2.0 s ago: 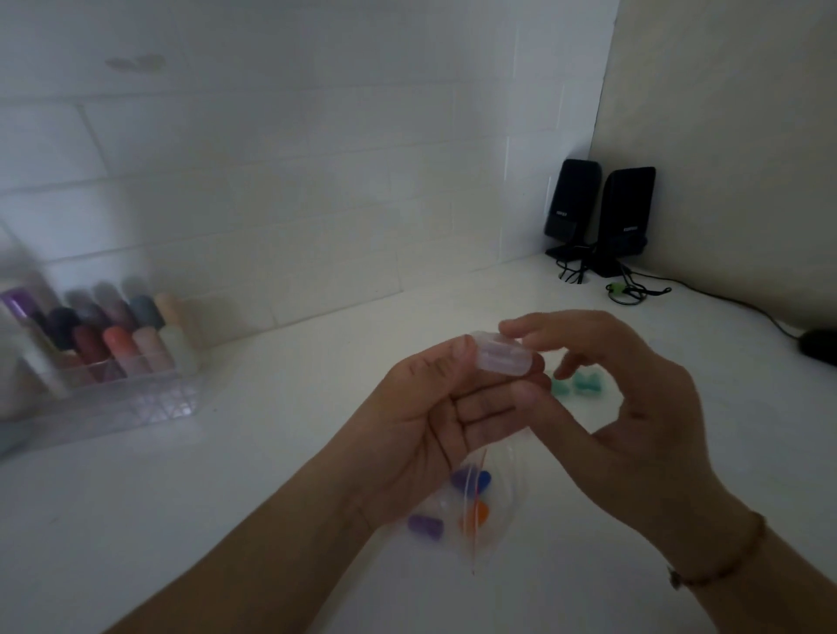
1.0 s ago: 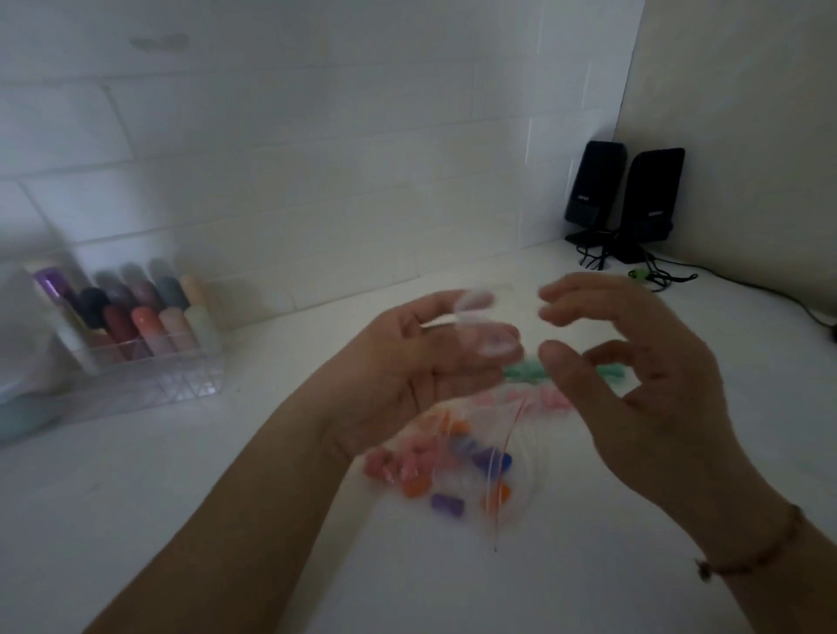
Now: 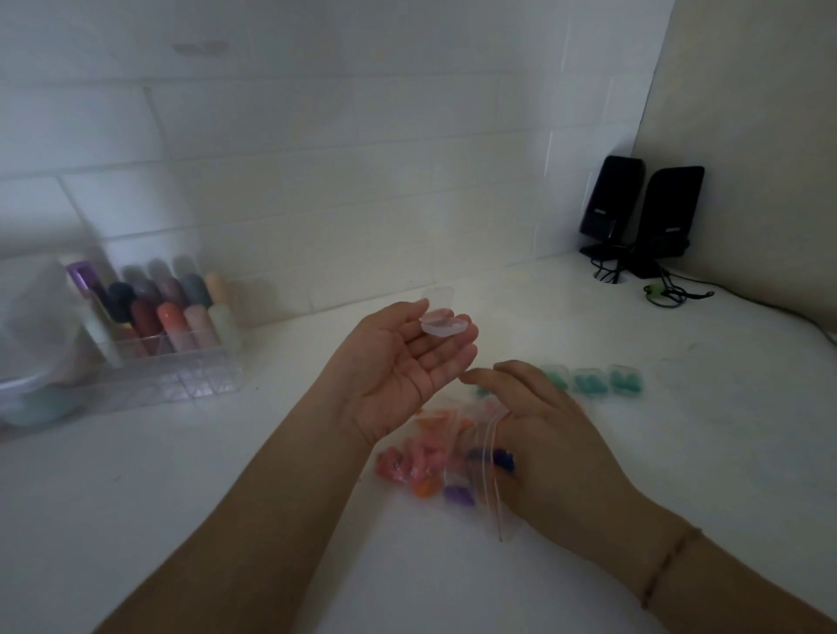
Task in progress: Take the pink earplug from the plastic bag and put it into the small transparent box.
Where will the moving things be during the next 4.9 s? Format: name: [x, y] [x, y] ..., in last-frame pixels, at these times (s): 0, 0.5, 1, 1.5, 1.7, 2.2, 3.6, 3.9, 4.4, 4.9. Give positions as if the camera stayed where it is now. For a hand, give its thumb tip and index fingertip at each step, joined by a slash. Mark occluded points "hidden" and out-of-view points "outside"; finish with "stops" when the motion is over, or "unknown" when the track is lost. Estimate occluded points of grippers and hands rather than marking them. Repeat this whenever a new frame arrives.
clear zip bag of earplugs: [451, 464] [484, 476] [484, 476] [484, 476] [484, 476] [453, 464] [492, 483] stops
small transparent box: [443, 322] [495, 341] [530, 370] [524, 371] [502, 352] [443, 339] [513, 366] [522, 378] [530, 383] [523, 387]
pink foam earplug: hidden [576, 354] [523, 378] [518, 374] [501, 353] [451, 340] [500, 372] [510, 384] [521, 388] [516, 392]
pink foam earplug: hidden hidden hidden hidden hidden hidden [612, 342] [558, 377] [545, 391] [534, 388]
left hand: [431, 309]/[458, 318] [481, 329]/[511, 341] [520, 352]/[563, 374] [516, 347]/[549, 362] [494, 332]/[528, 345] [439, 320]/[462, 327] [501, 344]/[544, 362] [517, 351]/[549, 372] [521, 353]/[560, 382] [511, 331]/[557, 378]
right hand: [458, 468]/[463, 461] [577, 384]/[582, 363] [522, 397]/[512, 365] [526, 402]/[513, 366] [557, 383]/[549, 376] [483, 478]/[454, 458] [621, 343]/[614, 336] [568, 359]/[560, 360] [557, 357]/[550, 367] [536, 399]/[536, 392]

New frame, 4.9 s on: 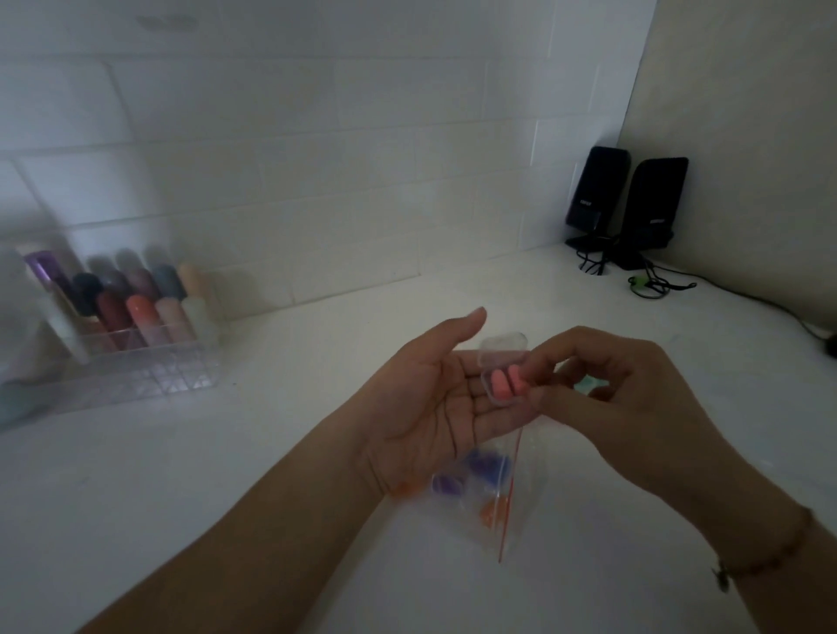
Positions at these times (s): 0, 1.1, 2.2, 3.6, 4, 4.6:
small transparent box: [506, 379] [603, 367] [592, 409] stops
small transparent box: hidden hidden hidden [511, 355] [515, 359] [391, 312]
pink foam earplug: [500, 384] [597, 367] [586, 410] stops
pink foam earplug: [518, 380] [611, 369] [598, 409] stops
left hand: [494, 322]/[541, 370] [629, 374]/[618, 344] [783, 450]/[767, 422] [490, 327]/[519, 338] [507, 339]/[518, 339] [393, 291]/[414, 300]
right hand: [520, 391]/[520, 384] [733, 271]/[732, 271] outside [539, 367]/[539, 342] [534, 354]/[529, 349] [538, 470]/[518, 477]

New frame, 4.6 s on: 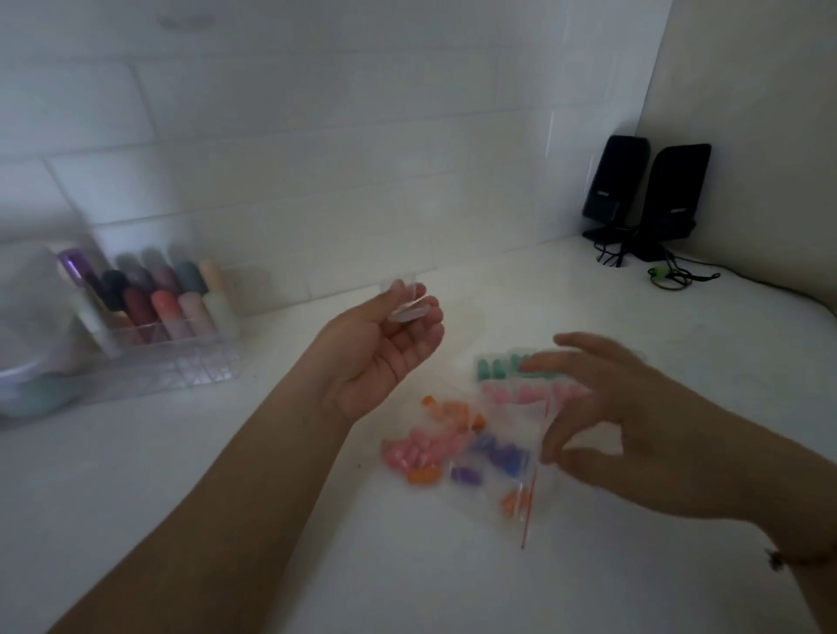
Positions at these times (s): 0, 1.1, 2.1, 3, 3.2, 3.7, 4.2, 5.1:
clear zip bag of earplugs: [468, 457] [435, 435] [471, 474] [431, 448] [430, 447] [438, 440] [447, 436] [489, 478]
small transparent box: [407, 305] [408, 324] [506, 335] [420, 336] [416, 336] [424, 335] [416, 323] [459, 335]
pink foam earplug: hidden [462, 437] hidden [425, 348] [417, 348] [424, 347] [415, 337] [452, 347]
left hand: [409, 283]/[430, 292] [426, 300]/[447, 292] [501, 307]/[541, 342] [408, 293]/[442, 310] [403, 296]/[435, 310] [409, 294]/[444, 308] [398, 284]/[432, 289] [446, 281]/[492, 297]
right hand: [557, 460]/[537, 467] [476, 443]/[480, 434] [480, 389]/[470, 364] [459, 439]/[438, 436] [452, 442]/[437, 415] [462, 436]/[456, 415] [468, 433]/[462, 428] [564, 338]/[558, 347]

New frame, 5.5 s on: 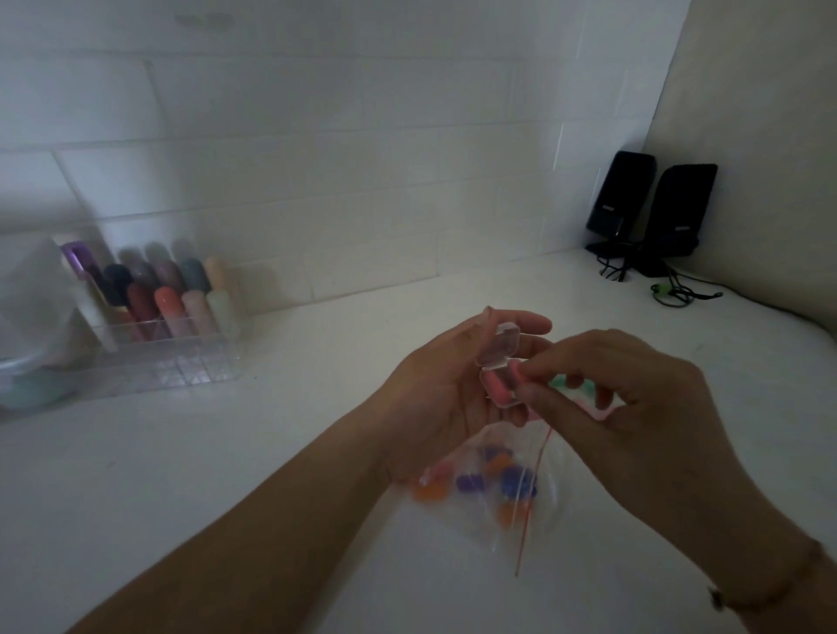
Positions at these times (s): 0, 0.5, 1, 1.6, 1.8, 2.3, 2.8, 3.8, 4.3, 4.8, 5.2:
clear zip bag of earplugs: [487, 484] [487, 484] [487, 484] [487, 484] [487, 484] [487, 484] [487, 484] [487, 484] [487, 484] [487, 484] [462, 471]
small transparent box: [505, 376] [508, 376] [544, 375] [659, 420] stops
small transparent box: hidden hidden hidden hidden hidden hidden [730, 327] [530, 354] [543, 399] [437, 332] [420, 351]
pink foam earplug: [497, 388] [504, 380] [536, 378] [653, 420] stops
pink foam earplug: [519, 375] [514, 375] [550, 374] [669, 422] stops
left hand: [504, 310]/[552, 334] [525, 391]/[531, 292] [558, 401]/[556, 347] [693, 421]/[676, 400] [691, 429]/[667, 406] [726, 395]/[729, 375] [738, 323]/[725, 324] [518, 342]/[526, 305] [526, 413]/[552, 328] [453, 299]/[468, 300] [414, 321]/[441, 328]
right hand: [516, 391]/[519, 374] [565, 335]/[549, 343] [544, 364]/[554, 376] outside outside outside [752, 293]/[754, 286] [558, 361]/[557, 370] [553, 344]/[547, 346] [571, 396]/[567, 400] [491, 476]/[451, 463]

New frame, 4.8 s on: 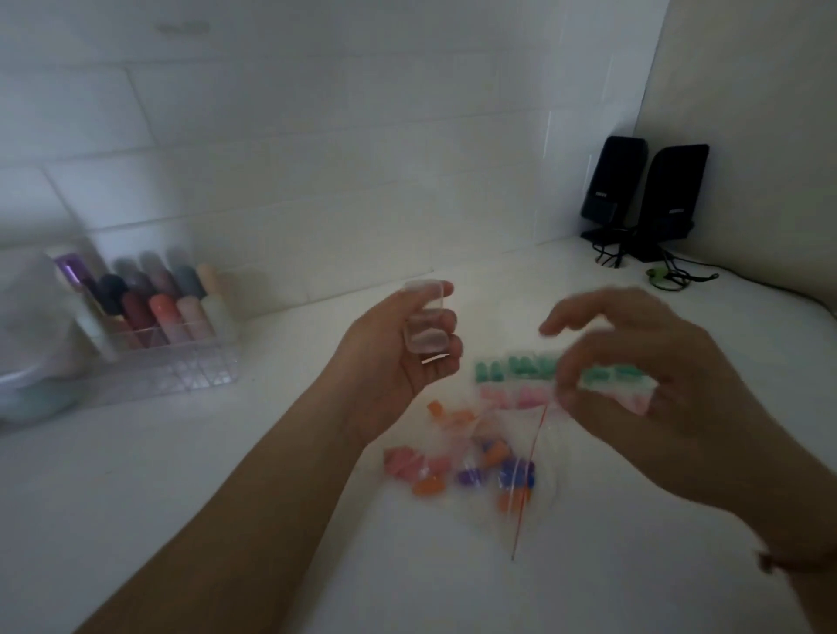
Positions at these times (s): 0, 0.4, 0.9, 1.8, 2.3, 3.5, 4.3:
clear zip bag of earplugs: [471, 467] [460, 463] [463, 461] [477, 476] [477, 476] [443, 452] [484, 459]
small transparent box: [426, 327] [412, 347] [417, 343] [492, 350] [495, 340] [432, 332] [493, 347]
pink foam earplug: hidden hidden [462, 450] [516, 342] [490, 360] [433, 343] [487, 360]
left hand: [441, 294]/[456, 293] [405, 317]/[433, 323] [409, 311]/[439, 319] [495, 307]/[520, 306] [502, 314]/[525, 314] [415, 302]/[441, 305] [477, 310]/[512, 307]
right hand: [557, 384]/[555, 388] [483, 467]/[446, 456] [481, 461]/[477, 462] [504, 351]/[495, 317] [485, 364]/[497, 363] [454, 484]/[493, 457] [579, 332]/[558, 314]

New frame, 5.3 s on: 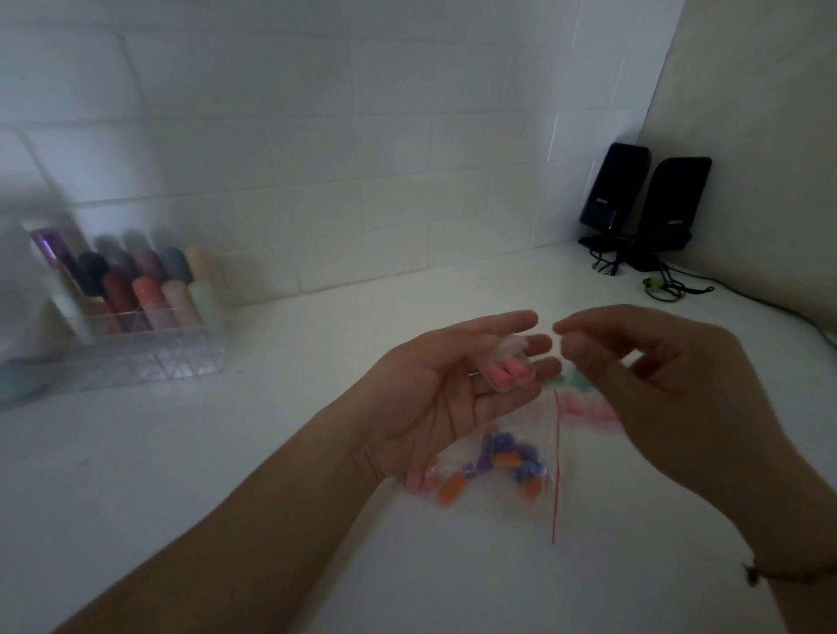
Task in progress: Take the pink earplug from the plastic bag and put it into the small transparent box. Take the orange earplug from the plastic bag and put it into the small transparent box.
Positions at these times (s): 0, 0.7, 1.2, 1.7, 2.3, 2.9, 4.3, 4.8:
clear zip bag of earplugs: [487, 468] [535, 473] [405, 477] [393, 474] stops
small transparent box: [506, 367] [705, 287] [503, 416] [496, 443] [490, 437] stops
small transparent box: hidden hidden hidden hidden hidden [683, 364] [487, 331] [482, 325]
pink foam earplug: [498, 375] [699, 292] [495, 417] [493, 443] [483, 437] stops
pink foam earplug: [518, 370] [714, 288] [509, 416] [503, 442] stops
left hand: [510, 351]/[541, 328] [564, 525]/[577, 370] [417, 493]/[446, 401] [489, 402]/[464, 403] [588, 347]/[550, 335] [683, 374]/[678, 340] [469, 308]/[492, 290] [459, 315]/[477, 282]
right hand: [567, 338]/[549, 334] [731, 277]/[711, 271] [513, 402]/[523, 395] [497, 441]/[512, 423] [632, 322]/[634, 317] outside/[836, 312] [516, 328]/[513, 317] [505, 324]/[501, 317]

